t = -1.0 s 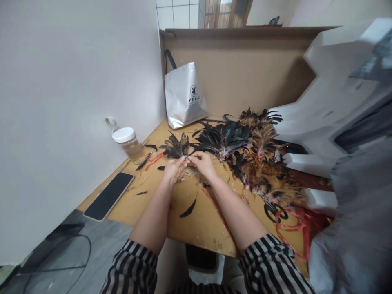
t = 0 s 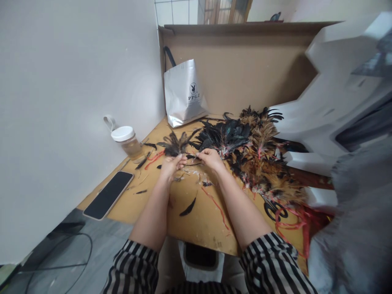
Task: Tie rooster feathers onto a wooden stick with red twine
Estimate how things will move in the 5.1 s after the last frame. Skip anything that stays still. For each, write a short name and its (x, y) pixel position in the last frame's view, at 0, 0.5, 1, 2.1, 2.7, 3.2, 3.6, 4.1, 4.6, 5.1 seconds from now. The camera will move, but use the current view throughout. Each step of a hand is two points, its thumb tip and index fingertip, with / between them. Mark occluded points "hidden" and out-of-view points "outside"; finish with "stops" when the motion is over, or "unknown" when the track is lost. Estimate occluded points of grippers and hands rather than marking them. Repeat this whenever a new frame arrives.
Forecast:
bunch of dark brown rooster feathers: (175, 145) (164, 142) (176, 146) (155, 143) (160, 143) (176, 147) (166, 151) (181, 163) (201, 168) (167, 151)
left hand: (184, 155)/(185, 158) (174, 151)/(176, 154) (184, 156)/(185, 158) (166, 150)/(169, 151) (171, 151)/(174, 154) (183, 158)/(186, 161) (176, 161)/(179, 164) (188, 176)/(190, 179) (207, 184)/(206, 192) (176, 159)/(177, 160)
right hand: (196, 153)/(200, 158) (185, 170)/(185, 171) (191, 157)/(190, 159) (183, 160)/(183, 159) (204, 173)/(202, 175) (227, 231)/(221, 229) (186, 183)/(182, 175) (196, 169)/(194, 160) (203, 178)/(206, 182) (198, 152)/(197, 153)

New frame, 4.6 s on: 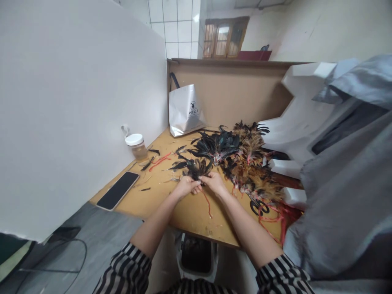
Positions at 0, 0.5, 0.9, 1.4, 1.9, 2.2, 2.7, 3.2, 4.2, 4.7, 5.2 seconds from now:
bunch of dark brown rooster feathers: (198, 169) (170, 155) (169, 155) (173, 156) (180, 157) (186, 159) (182, 157) (186, 160) (186, 160) (181, 158) (185, 161)
left hand: (203, 182)/(201, 189) (177, 162)/(178, 163) (177, 161)/(178, 162) (179, 164)/(180, 162) (185, 165)/(187, 167) (191, 169)/(191, 173) (188, 167)/(190, 167) (191, 172)/(193, 172) (193, 172)/(191, 178) (187, 166)/(187, 171) (191, 167)/(193, 175)
right hand: (199, 177)/(201, 181) (196, 157)/(195, 158) (181, 150)/(182, 150) (190, 148)/(190, 150) (194, 167)/(194, 169) (192, 171)/(196, 177) (194, 166)/(195, 169) (193, 168)/(193, 169) (192, 169)/(195, 171) (194, 142)/(192, 143) (192, 140)/(194, 139)

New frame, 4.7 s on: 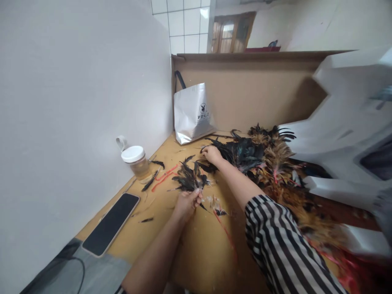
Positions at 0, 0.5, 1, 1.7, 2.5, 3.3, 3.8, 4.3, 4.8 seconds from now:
bunch of dark brown rooster feathers: (191, 177) (196, 181) (191, 177) (208, 186) (208, 187) (209, 187) (209, 187) (208, 188) (209, 193)
left hand: (200, 189)/(200, 195) (205, 191)/(208, 202) (202, 188)/(204, 195) (220, 201)/(223, 201) (222, 204)/(220, 210) (221, 204)/(220, 209) (220, 204)/(220, 206) (221, 206)/(220, 211) (222, 213)/(220, 217)
right hand: (204, 153)/(202, 154) (201, 148)/(202, 147) (197, 159)/(199, 161) (226, 198)/(226, 197) (222, 200)/(221, 201) (222, 203)/(223, 204) (223, 200)/(221, 200) (220, 203)/(220, 199) (218, 207)/(222, 214)

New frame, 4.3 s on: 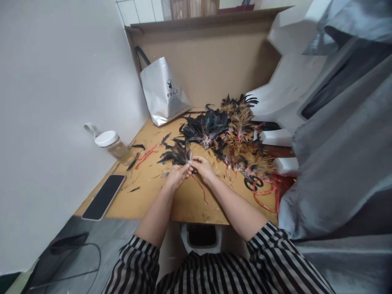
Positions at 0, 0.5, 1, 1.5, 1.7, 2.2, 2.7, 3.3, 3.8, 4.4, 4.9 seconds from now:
bunch of dark brown rooster feathers: (179, 154) (180, 157) (186, 156) (189, 155) (185, 153) (172, 150) (177, 152) (183, 153) (142, 147) (120, 145) (187, 153)
short piece of red twine: (202, 188) (202, 188) (202, 188) (202, 188) (202, 188) (190, 174) (192, 173) (193, 174) hidden hidden (192, 167)
left hand: (191, 165)/(191, 169) (192, 170)/(192, 173) (192, 171)/(190, 178) (192, 170)/(192, 174) (188, 166)/(188, 170) (180, 160)/(180, 161) (186, 164)/(187, 165) (188, 164)/(186, 170) (154, 154)/(154, 156) (136, 152)/(138, 157) (192, 165)/(189, 171)
right hand: (188, 161)/(190, 160) (187, 165)/(192, 170) (189, 166)/(191, 170) (189, 166)/(192, 171) (190, 165)/(193, 168) (194, 178)/(198, 181) (190, 165)/(190, 166) (190, 166)/(191, 167) (212, 148)/(213, 148) (204, 152)/(206, 153) (193, 170)/(193, 172)

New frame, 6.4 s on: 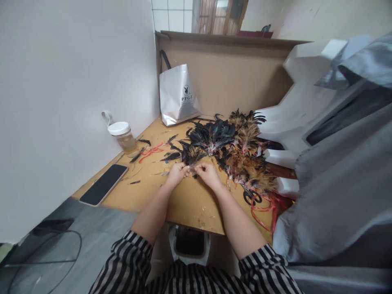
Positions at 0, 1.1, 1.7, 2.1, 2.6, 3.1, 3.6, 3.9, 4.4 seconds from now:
bunch of dark brown rooster feathers: (192, 156) (194, 157) (208, 169) (193, 156) (197, 159) (199, 161) (196, 160) (199, 166) (206, 175)
left hand: (190, 167)/(189, 172) (192, 168)/(191, 174) (199, 175)/(197, 181) (191, 166)/(190, 173) (193, 169)/(195, 175) (197, 171)/(196, 176) (195, 169)/(194, 174) (198, 178)/(195, 182) (195, 185)/(195, 188)

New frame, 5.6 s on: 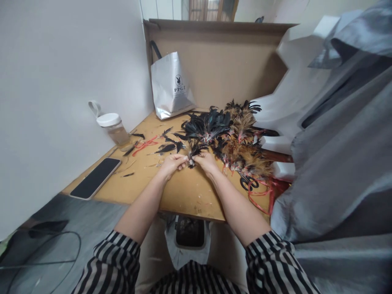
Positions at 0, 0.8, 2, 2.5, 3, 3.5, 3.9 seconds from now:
bunch of dark brown rooster feathers: (192, 151) (190, 157) (190, 156) (189, 156) (189, 155) (193, 159) (193, 159)
left hand: (189, 158)/(189, 161) (192, 163)/(191, 166) (193, 167)/(191, 167) (191, 166)/(189, 165) (191, 167)/(189, 164) (191, 169)/(191, 166) (187, 165)/(190, 165)
right hand: (192, 157)/(195, 160) (193, 164)/(196, 167) (194, 163)/(192, 163) (195, 164)/(195, 168) (193, 164)/(191, 166) (192, 166)/(191, 169) (191, 167)/(191, 169)

